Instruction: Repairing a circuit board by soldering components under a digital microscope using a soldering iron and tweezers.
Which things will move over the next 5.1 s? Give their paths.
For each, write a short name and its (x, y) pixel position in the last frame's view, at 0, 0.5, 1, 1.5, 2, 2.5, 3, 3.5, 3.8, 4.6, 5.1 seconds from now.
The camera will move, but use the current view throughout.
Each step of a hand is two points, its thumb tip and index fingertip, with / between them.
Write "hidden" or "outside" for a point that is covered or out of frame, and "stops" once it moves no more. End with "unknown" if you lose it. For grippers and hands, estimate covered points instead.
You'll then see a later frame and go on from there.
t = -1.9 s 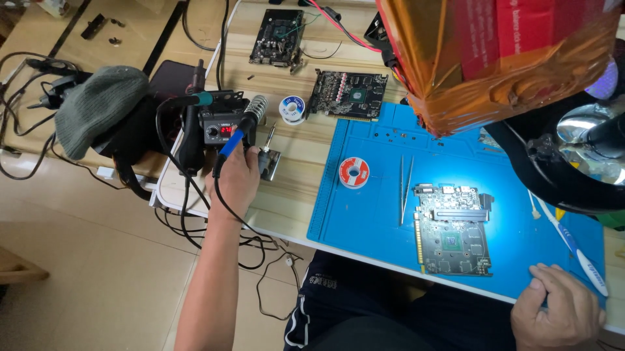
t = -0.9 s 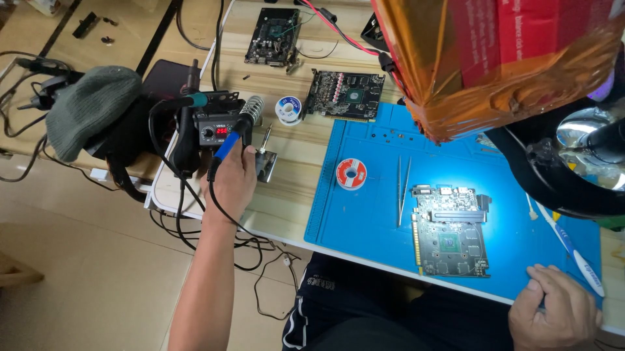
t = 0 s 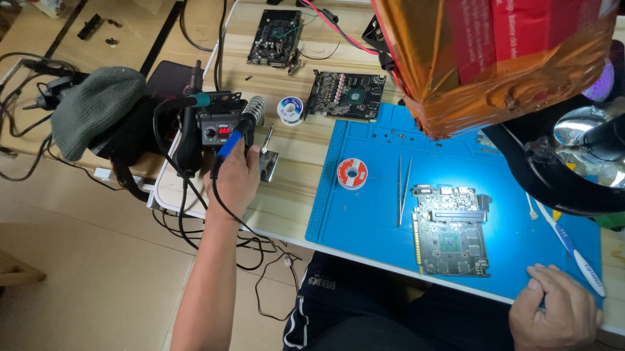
left hand: (253, 147)/(244, 138) (254, 147)/(244, 136) (256, 148)/(239, 132) (258, 146)/(242, 137) (255, 147)/(243, 145) (257, 147)/(240, 136) (256, 145)/(243, 142) (254, 144)/(243, 140) (257, 146)/(245, 140) (253, 150)/(240, 132) (184, 175)/(236, 161)

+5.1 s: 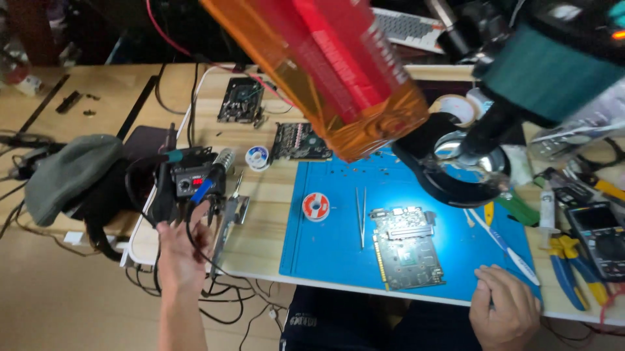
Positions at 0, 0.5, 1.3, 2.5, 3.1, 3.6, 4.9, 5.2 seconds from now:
left hand: (157, 222)/(206, 206) (251, 303)/(242, 313) (390, 289)/(373, 249) (380, 286)/(372, 252) stops
right hand: (486, 276)/(477, 270) (470, 279)/(471, 267) (429, 279)/(441, 257) (425, 288)/(433, 270) (426, 289)/(431, 271) (427, 292)/(430, 273) (431, 288)/(429, 273) (431, 289)/(429, 273)

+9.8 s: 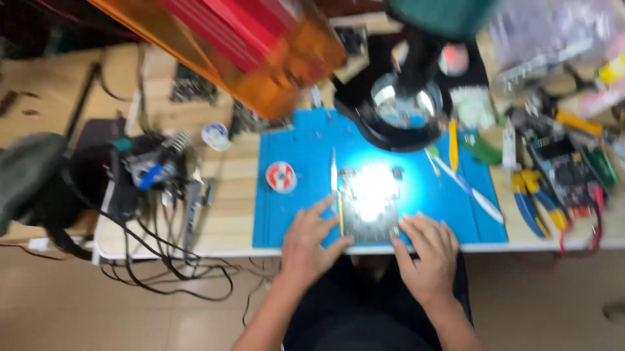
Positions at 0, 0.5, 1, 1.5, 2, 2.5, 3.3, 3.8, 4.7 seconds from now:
metal tweezers: (334, 177) (334, 177) (334, 177) (330, 176) (314, 167) (312, 173) stops
flux syringe: (509, 149) (509, 149) (509, 149) (509, 149) (509, 149) (509, 149) (509, 144) (413, 215) (407, 204)
left hand: (352, 240)/(339, 217) (351, 236)/(339, 216) (339, 206)/(325, 201) (327, 194)/(319, 203) (313, 187)/(312, 185) (319, 191)/(319, 192) (325, 198)/(324, 199) (394, 251)/(395, 217) (374, 232)/(370, 217)
right hand: (395, 239)/(399, 225) (391, 240)/(397, 224) (401, 243)/(402, 226) (401, 241)/(401, 228) (429, 229)/(430, 217) (462, 180)/(466, 172) (505, 169)/(501, 162) (430, 244)/(421, 236) (435, 217)/(415, 203)

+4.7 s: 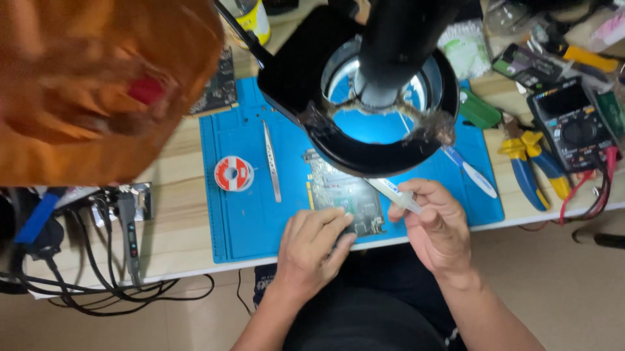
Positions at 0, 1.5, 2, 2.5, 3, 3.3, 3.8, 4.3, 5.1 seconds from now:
flux syringe: (393, 193) (390, 179) (391, 180) (391, 180) (390, 181) (390, 181) (389, 179) (417, 175) (433, 182)
left hand: (355, 234)/(349, 217) (360, 240)/(352, 225) (361, 240)/(353, 225) (361, 238)/(353, 225) (361, 237)/(353, 224) (362, 238)/(353, 225) (359, 238)/(348, 225) (341, 228)/(318, 202) (347, 231)/(322, 202)
right hand: (429, 215)/(401, 189) (428, 187)/(405, 171) (427, 186)/(406, 170) (425, 185)/(404, 170) (425, 187)/(404, 172) (425, 186)/(403, 171) (423, 186)/(402, 171) (440, 203)/(430, 170) (508, 124)/(536, 90)

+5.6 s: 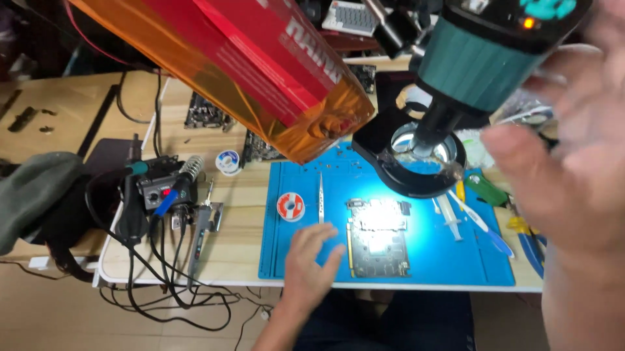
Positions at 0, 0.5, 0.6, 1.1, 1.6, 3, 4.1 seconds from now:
teal digital microscope with ring light: (464, 83) (462, 82) (460, 81) (453, 120) (435, 144) (430, 150) (431, 148)
left hand: (343, 247)/(338, 230) (335, 236)/(331, 220) (336, 239)/(332, 223) (344, 248)/(339, 230) (365, 270)/(350, 231) (368, 268)/(354, 233) (370, 272)/(355, 235)
right hand: (486, 132)/(570, 15) (449, 71)/(504, 131) (452, 75)/(502, 130) (440, 127)/(508, 65) (424, 156)/(492, 82) (408, 181)/(423, 150) (403, 179)/(420, 152)

